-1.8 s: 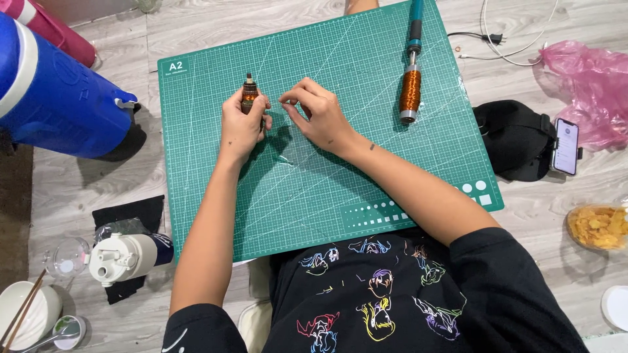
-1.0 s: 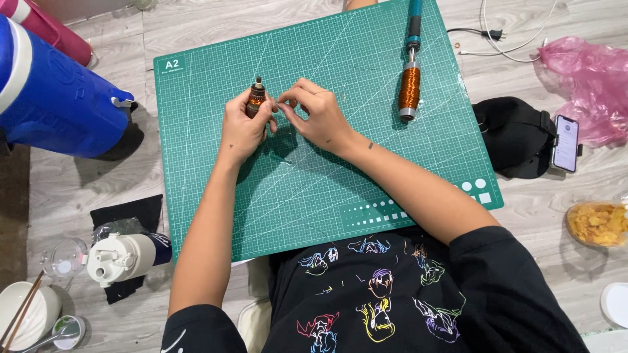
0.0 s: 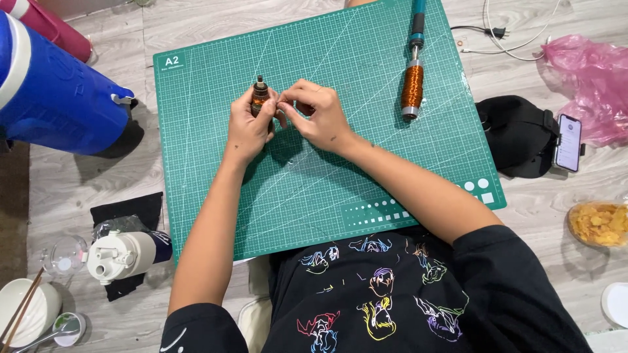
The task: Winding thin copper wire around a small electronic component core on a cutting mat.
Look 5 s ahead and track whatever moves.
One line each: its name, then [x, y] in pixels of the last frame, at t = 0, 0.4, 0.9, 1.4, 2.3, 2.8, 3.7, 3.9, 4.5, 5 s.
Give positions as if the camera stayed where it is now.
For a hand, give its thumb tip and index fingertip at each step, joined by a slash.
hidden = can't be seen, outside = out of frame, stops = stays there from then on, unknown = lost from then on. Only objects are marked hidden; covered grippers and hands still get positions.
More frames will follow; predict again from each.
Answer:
dark cylindrical core with copper winding: [259, 103] [256, 102] [257, 103] [240, 102] [194, 103] [210, 106] [194, 105] [183, 101] [186, 105] [246, 110]
left hand: [272, 97]/[274, 103] [269, 95]/[272, 103] [270, 95]/[273, 104] [246, 87]/[249, 94] [181, 85]/[182, 82] [194, 84]/[196, 85] [170, 87]/[175, 83] [156, 83]/[161, 80] [164, 84]/[170, 81] [255, 87]/[257, 89]
right hand: [284, 101]/[278, 101] [284, 104]/[280, 104] [280, 105]/[276, 110] [296, 98]/[283, 67] [349, 6]/[363, 28] [326, 35]/[338, 34] [270, 162]/[279, 113] [280, 187]/[258, 164] [420, 174]/[406, 168] [418, 198]/[417, 161]

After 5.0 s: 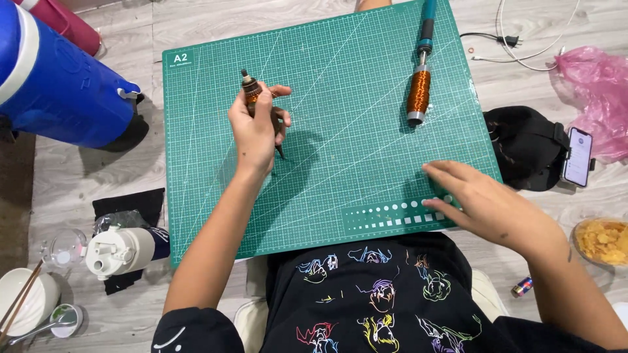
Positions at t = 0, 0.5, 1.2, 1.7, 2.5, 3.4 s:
dark cylindrical core with copper winding: [259, 110] [273, 120] [276, 124] [272, 122] [256, 113] [206, 107]
left hand: [269, 87]/[271, 88] [278, 100]/[284, 105] [271, 100]/[274, 105] [265, 96]/[269, 100] [256, 91]/[259, 93] [201, 85]/[203, 88]
right hand: [429, 206]/[429, 168] [317, 133]/[318, 104] [325, 127]/[319, 121] [326, 127]/[318, 121] [339, 108]/[363, 45] outside

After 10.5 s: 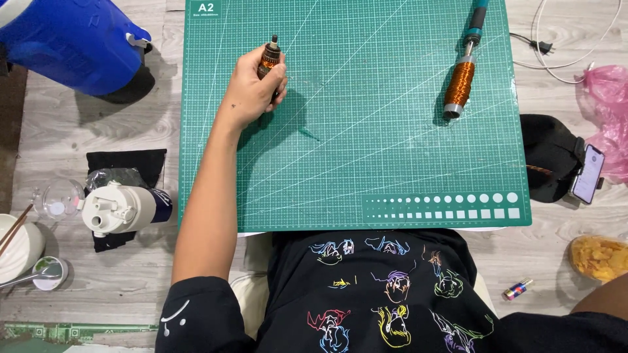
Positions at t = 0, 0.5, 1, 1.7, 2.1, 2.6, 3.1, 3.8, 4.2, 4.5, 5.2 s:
dark cylindrical core with copper winding: [268, 65] [280, 77] [300, 89] [312, 97] [305, 95] [235, 76] [180, 74] [316, 119] [313, 121] [308, 114] [290, 95]
left hand: [286, 64]/[284, 70] [300, 84]/[291, 88] [317, 94]/[309, 99] [327, 103]/[324, 109] [324, 98]/[324, 103] [248, 55]/[241, 65] [183, 59]/[179, 66] [331, 136]/[331, 124] [317, 137]/[321, 122] [320, 127]/[321, 104] [301, 101]/[298, 83]

